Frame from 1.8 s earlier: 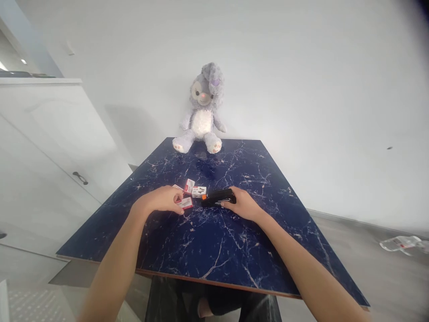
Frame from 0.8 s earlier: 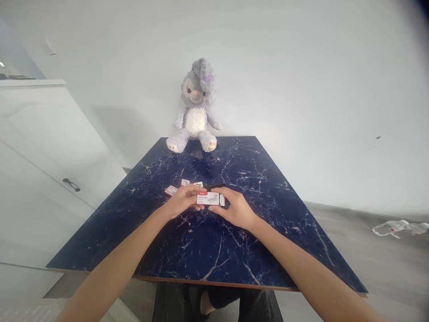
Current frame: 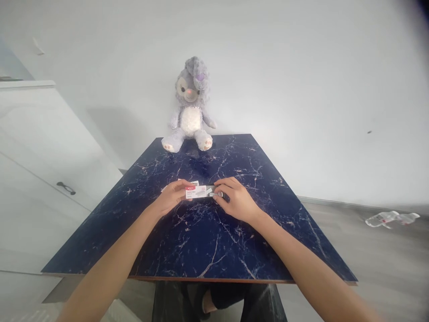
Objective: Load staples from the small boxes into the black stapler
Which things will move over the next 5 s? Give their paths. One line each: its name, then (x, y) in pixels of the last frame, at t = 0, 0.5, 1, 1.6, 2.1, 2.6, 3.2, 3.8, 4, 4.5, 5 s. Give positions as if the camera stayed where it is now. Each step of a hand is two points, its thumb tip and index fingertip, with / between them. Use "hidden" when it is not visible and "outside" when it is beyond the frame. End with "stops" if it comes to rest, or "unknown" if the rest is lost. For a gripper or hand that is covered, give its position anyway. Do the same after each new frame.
red and white staple box: (196, 192) (196, 196) (195, 196) (194, 191) (198, 192) (193, 201) (190, 205) stops
silver strip of staples: hidden hidden (211, 193) (226, 180) (228, 179) (230, 179) (224, 183) (238, 181) (241, 177) (231, 183) (228, 191)
right hand: (217, 197)/(214, 196) (214, 201)/(210, 199) (215, 195)/(215, 197) (226, 182)/(225, 182) (218, 189)/(216, 187) (230, 181)/(229, 179) (222, 194)/(221, 183) (236, 185)/(236, 184) (238, 176)/(239, 178) (230, 184)/(229, 183) (229, 192)/(228, 192)

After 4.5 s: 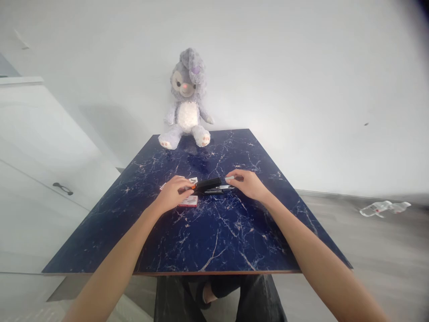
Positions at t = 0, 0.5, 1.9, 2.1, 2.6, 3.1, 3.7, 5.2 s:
silver strip of staples: (229, 178) (226, 187) hidden hidden hidden hidden hidden hidden
right hand: (228, 180)/(227, 179) (227, 188)/(226, 188) (226, 179)/(225, 183) stops

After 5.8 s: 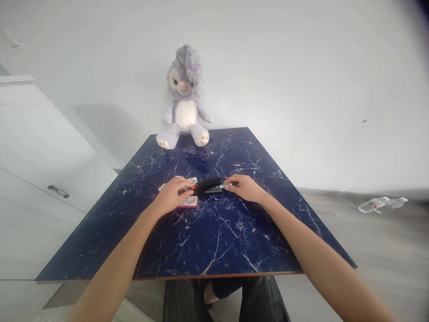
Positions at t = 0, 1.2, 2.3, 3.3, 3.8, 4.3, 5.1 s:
black stapler with orange button: (208, 186) (214, 188) stops
red and white staple box: (189, 202) (189, 202) (189, 202) (189, 202) hidden hidden (208, 210)
red and white staple box: (161, 188) (161, 188) (161, 188) (192, 206) (199, 196) (205, 200) (206, 200)
small red and white staple box: hidden (179, 183) (179, 183) (188, 199) hidden hidden hidden
small white box with black print: (193, 181) (193, 181) (209, 184) (208, 184) stops
left hand: (192, 192)/(194, 188) (204, 204)/(208, 185) (206, 192)/(210, 182) (190, 208)/(189, 198) (204, 201)/(191, 190) (211, 211)/(208, 199) (207, 215)/(208, 179)
right hand: (227, 187)/(223, 186) (224, 192)/(223, 167) (226, 192)/(220, 170) (224, 191)/(219, 173) (224, 191)/(219, 173) (225, 195)/(214, 181) (228, 191)/(218, 183)

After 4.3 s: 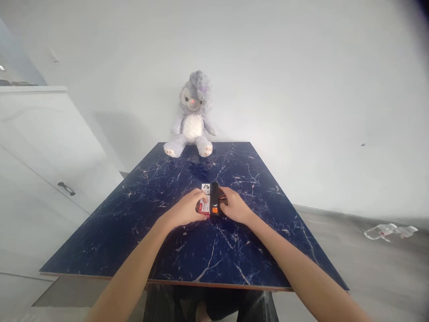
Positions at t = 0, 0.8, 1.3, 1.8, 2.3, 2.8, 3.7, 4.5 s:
black stapler with orange button: (214, 198) (215, 198) (239, 181) (266, 181) stops
red and white staple box: hidden (206, 215) (227, 205) (244, 196) (259, 189) stops
red and white staple box: (204, 206) (205, 206) (234, 189) (246, 185) (257, 182) stops
small white box with black print: (206, 189) (206, 191) (233, 177) (243, 175) (253, 173) stops
left hand: (209, 217)/(207, 206) (205, 221)/(209, 187) (239, 202)/(238, 176) (225, 182)/(222, 170) (211, 185)/(211, 179) stops
right hand: (224, 203)/(214, 189) (226, 200)/(218, 192) (243, 178)/(243, 184) (244, 177)/(242, 170) (216, 187)/(217, 187) (217, 187)/(216, 184) stops

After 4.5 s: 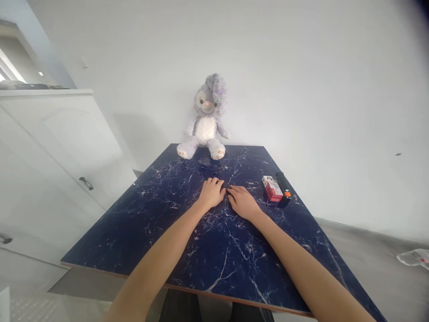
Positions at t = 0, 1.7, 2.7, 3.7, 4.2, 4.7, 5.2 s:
black stapler with orange button: (284, 189) (176, 184) (180, 183) (177, 185) stops
red and white staple box: (275, 198) (167, 192) hidden hidden hidden hidden hidden
red and white staple box: (273, 190) (168, 184) (167, 182) (175, 173) (191, 183) stops
small white box with black print: (268, 181) (173, 176) stops
left hand: (224, 188)/(224, 181) (159, 170)/(166, 173) (170, 189)/(173, 179) (173, 175)/(176, 168) (187, 186)/(192, 178) (186, 178)/(187, 175) (185, 180)/(187, 177)
right hand: (230, 194)/(227, 188) (183, 174)/(189, 172) (196, 179)/(190, 175) (202, 175)/(201, 175) (197, 179)/(198, 177) (203, 175)/(203, 173) (199, 178)/(199, 175)

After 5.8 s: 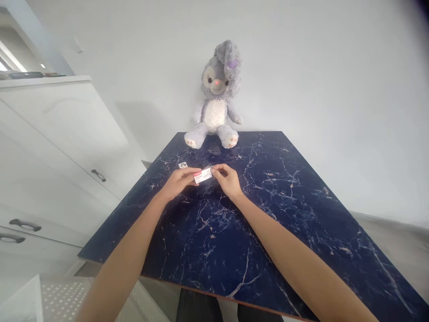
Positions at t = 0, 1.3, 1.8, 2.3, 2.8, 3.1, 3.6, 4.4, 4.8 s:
black stapler with orange button: (189, 182) (189, 182) (192, 175) (189, 178) (186, 182) (186, 183) (185, 183) (189, 175) (196, 172)
red and white staple box: (203, 175) (176, 155) (179, 177) (178, 177) (179, 177) (169, 177) (170, 176) (171, 173) (160, 173)
left hand: (197, 175)/(200, 170) (169, 159)/(170, 153) (187, 185)/(187, 170) (178, 173)/(181, 171) (182, 180)/(185, 175) (163, 170)/(161, 165) (163, 174)/(163, 176) (171, 175)/(173, 170) (192, 171)/(196, 167)
right hand: (212, 169)/(211, 169) (216, 171)/(219, 158) (208, 174)/(209, 160) (208, 174)/(206, 161) (202, 178)/(201, 159) (197, 182)/(198, 162) (181, 203)/(193, 165) (188, 191)/(198, 162) (241, 195)/(239, 180)

